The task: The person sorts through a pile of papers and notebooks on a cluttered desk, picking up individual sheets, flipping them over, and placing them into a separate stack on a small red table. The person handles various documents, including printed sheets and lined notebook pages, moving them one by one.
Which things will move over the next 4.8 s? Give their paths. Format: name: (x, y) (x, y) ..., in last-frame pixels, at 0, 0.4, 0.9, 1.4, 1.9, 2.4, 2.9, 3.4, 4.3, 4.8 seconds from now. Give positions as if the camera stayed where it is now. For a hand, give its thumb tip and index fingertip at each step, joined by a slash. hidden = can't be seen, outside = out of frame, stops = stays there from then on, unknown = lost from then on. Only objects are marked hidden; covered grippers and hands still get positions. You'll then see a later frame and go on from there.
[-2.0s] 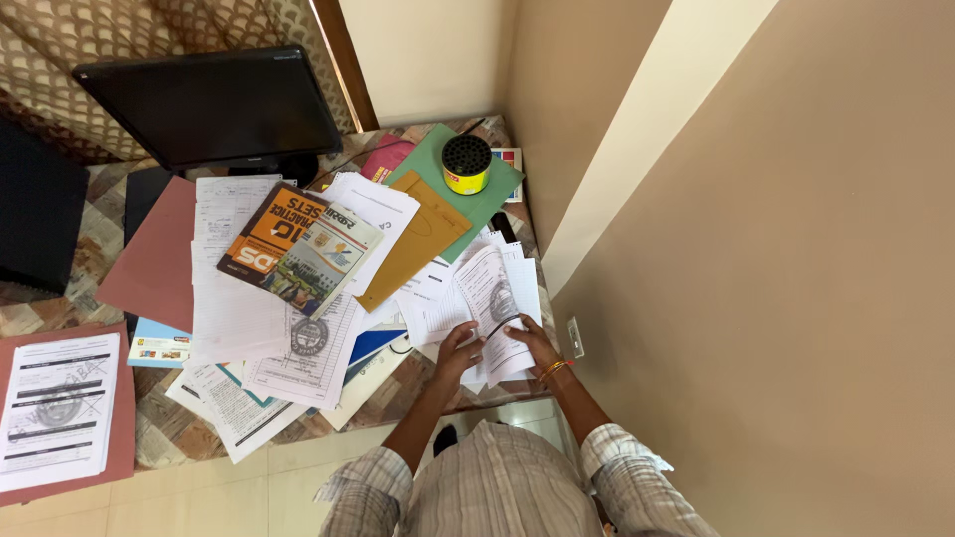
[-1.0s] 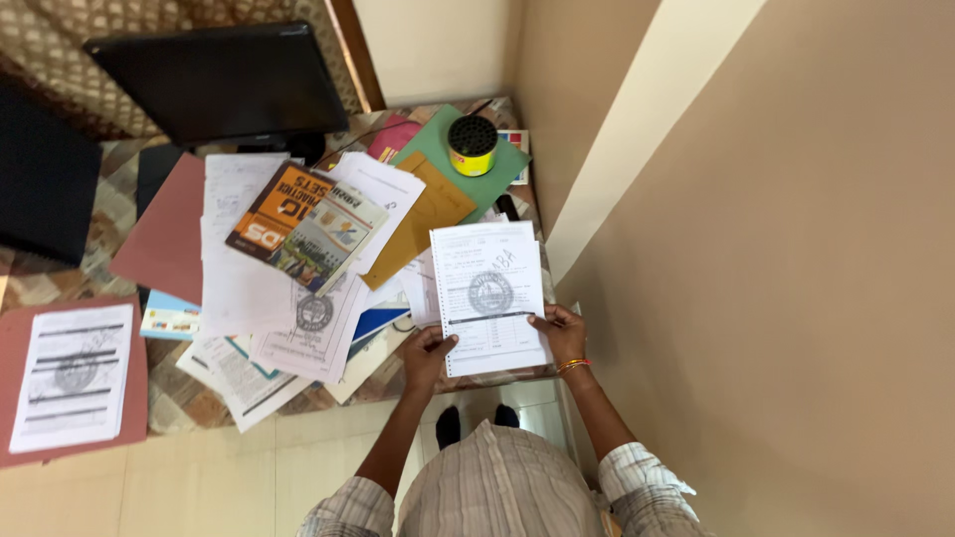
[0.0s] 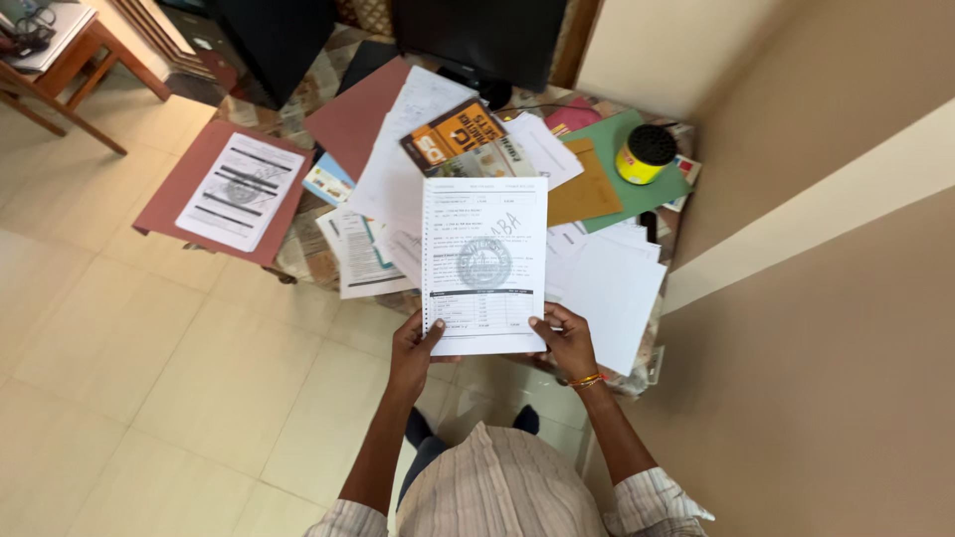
printed sheet with round seal: (483, 265) (373, 280) (252, 283) (205, 225) (205, 189) (255, 178) (259, 191) (251, 193) (248, 186) (246, 184)
left hand: (441, 322)/(446, 308) (296, 359)/(304, 341) (135, 374)/(146, 354) (52, 274)/(67, 263) (54, 200)/(72, 195) (100, 162)/(116, 153) (116, 162)/(130, 145) (107, 158)/(119, 145) (106, 157)/(112, 145) (121, 165)/(118, 124)
right hand: (533, 320)/(530, 309) (395, 341)/(395, 324) (246, 347)/(247, 341) (169, 257)/(174, 257) (148, 191)/(157, 197) (195, 180)/(197, 180) (175, 184)/(181, 185) (174, 185)/(190, 187) (181, 182)/(187, 177) (168, 179)/(181, 156)

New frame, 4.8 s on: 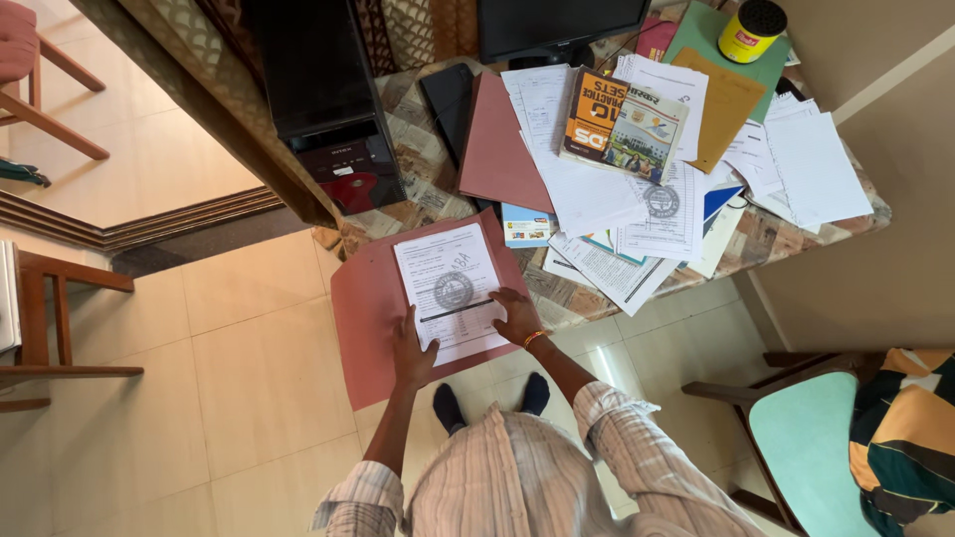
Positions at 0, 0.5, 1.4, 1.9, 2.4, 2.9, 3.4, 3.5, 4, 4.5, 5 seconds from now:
lined notebook page: (818, 169) (818, 169) (818, 169) (818, 169) (818, 169) (818, 169) (818, 169) (818, 169) (818, 169) (818, 169) (840, 176)
left hand: (437, 341)/(411, 305) (442, 344)/(419, 309) (442, 347)/(420, 313) (440, 350)/(419, 315) (418, 336)/(406, 317) (523, 313)/(524, 296) (684, 301)/(683, 288) (717, 299)/(718, 286) (815, 257)/(815, 250) (875, 203)/(866, 194) (907, 190)/(882, 180)
right hand: (491, 321)/(488, 292) (493, 322)/(485, 293) (495, 321)/(489, 295) (496, 324)/(490, 299) (537, 314)/(533, 299) (631, 305)/(621, 293) (812, 325)/(796, 309) (843, 326)/(826, 309) outside/(950, 271) outside (954, 197)/outside

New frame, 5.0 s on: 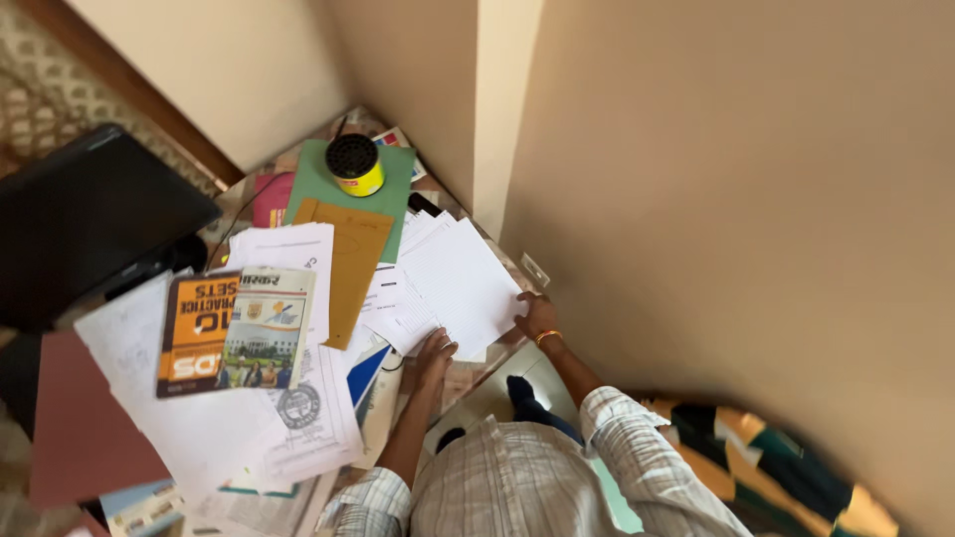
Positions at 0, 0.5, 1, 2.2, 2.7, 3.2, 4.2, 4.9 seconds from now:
lined notebook page: (463, 286) (466, 287) (467, 285) (456, 299) (441, 294) (476, 299) (378, 342) (311, 523)
lined notebook page: hidden hidden hidden (520, 331) (398, 334) stops
left hand: (456, 341)/(446, 324) (466, 348)/(455, 337) (473, 345)/(463, 335) (475, 341)/(458, 323) (490, 346)/(466, 322) (471, 336)/(447, 310) (386, 453)/(373, 432) outside
right hand: (517, 318)/(521, 297) (515, 307)/(516, 282) (519, 293)/(516, 279) (479, 292)/(471, 287) (484, 287)/(477, 277) (500, 244)/(504, 236) (421, 343)/(405, 303) outside

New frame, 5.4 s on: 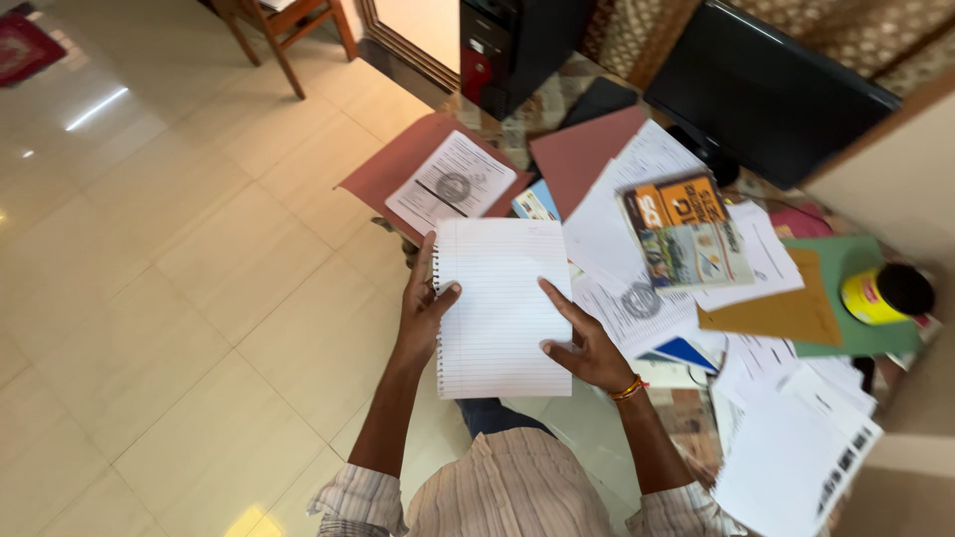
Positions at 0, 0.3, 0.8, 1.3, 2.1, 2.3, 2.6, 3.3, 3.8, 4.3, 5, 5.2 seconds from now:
lined notebook page: (503, 307) (474, 232) (460, 169) (464, 159) (475, 189) stops
left hand: (463, 286)/(432, 235) (424, 202)/(410, 160) (406, 102)/(401, 64) (412, 77)/(418, 48) (412, 139)/(422, 130) (407, 141)/(416, 134) (402, 136)/(412, 130) (398, 142)/(407, 135) (393, 132)/(402, 127) (384, 122)/(395, 120) (396, 121)/(411, 121) (410, 123)/(426, 124)
right hand: (541, 346)/(542, 281) (500, 246)/(498, 188) (466, 138)/(473, 93) (456, 108)/(474, 77) (457, 157)/(471, 145) (466, 156)/(476, 146) (471, 155)/(478, 148) (464, 155)/(478, 149) (465, 156)/(476, 148) (448, 144)/(458, 133) (442, 157)/(454, 146) (469, 173)/(479, 165)

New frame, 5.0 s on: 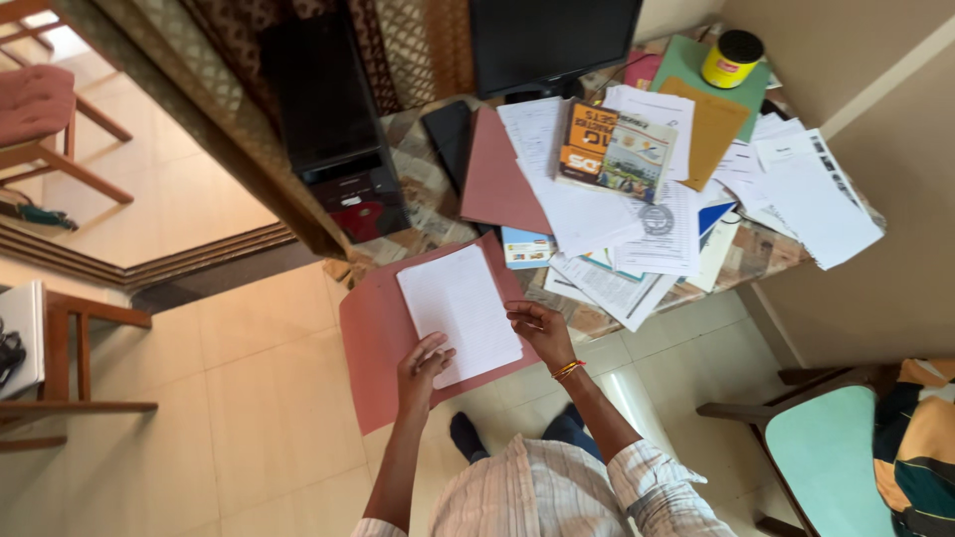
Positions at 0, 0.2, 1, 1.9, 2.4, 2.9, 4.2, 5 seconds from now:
lined notebook page: (822, 212) (822, 212) (822, 212) (822, 212) (822, 212) (832, 226) (865, 208) (740, 220)
left hand: (438, 352)/(439, 335) (464, 339)/(464, 322) (703, 295)/(698, 284) (879, 220)/(861, 221) (901, 218)/(879, 217) (924, 218)/(898, 213) outside/(922, 180) (850, 218)/(826, 206)
right hand: (515, 325)/(510, 307) (566, 309)/(559, 295) (923, 302)/(901, 287) outside outside (949, 206)/(945, 187) outside (922, 202)/(902, 197)

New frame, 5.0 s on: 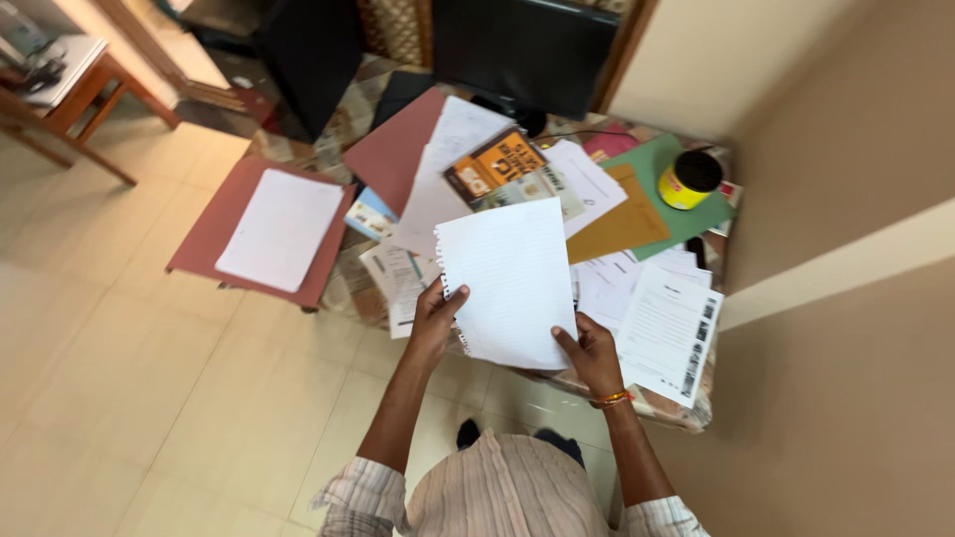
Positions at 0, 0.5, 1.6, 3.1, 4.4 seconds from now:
lined notebook page: (507, 283) (384, 261) (225, 119) (236, 170) (221, 174)
left hand: (467, 289)/(469, 270) (320, 274)/(327, 265) (155, 159)/(151, 134) (194, 195)/(206, 180) (163, 186)/(175, 179)
right hand: (554, 330)/(553, 319) (430, 286)/(430, 275) (255, 160)/(262, 145) (253, 198)/(268, 192) (245, 211)/(250, 200)

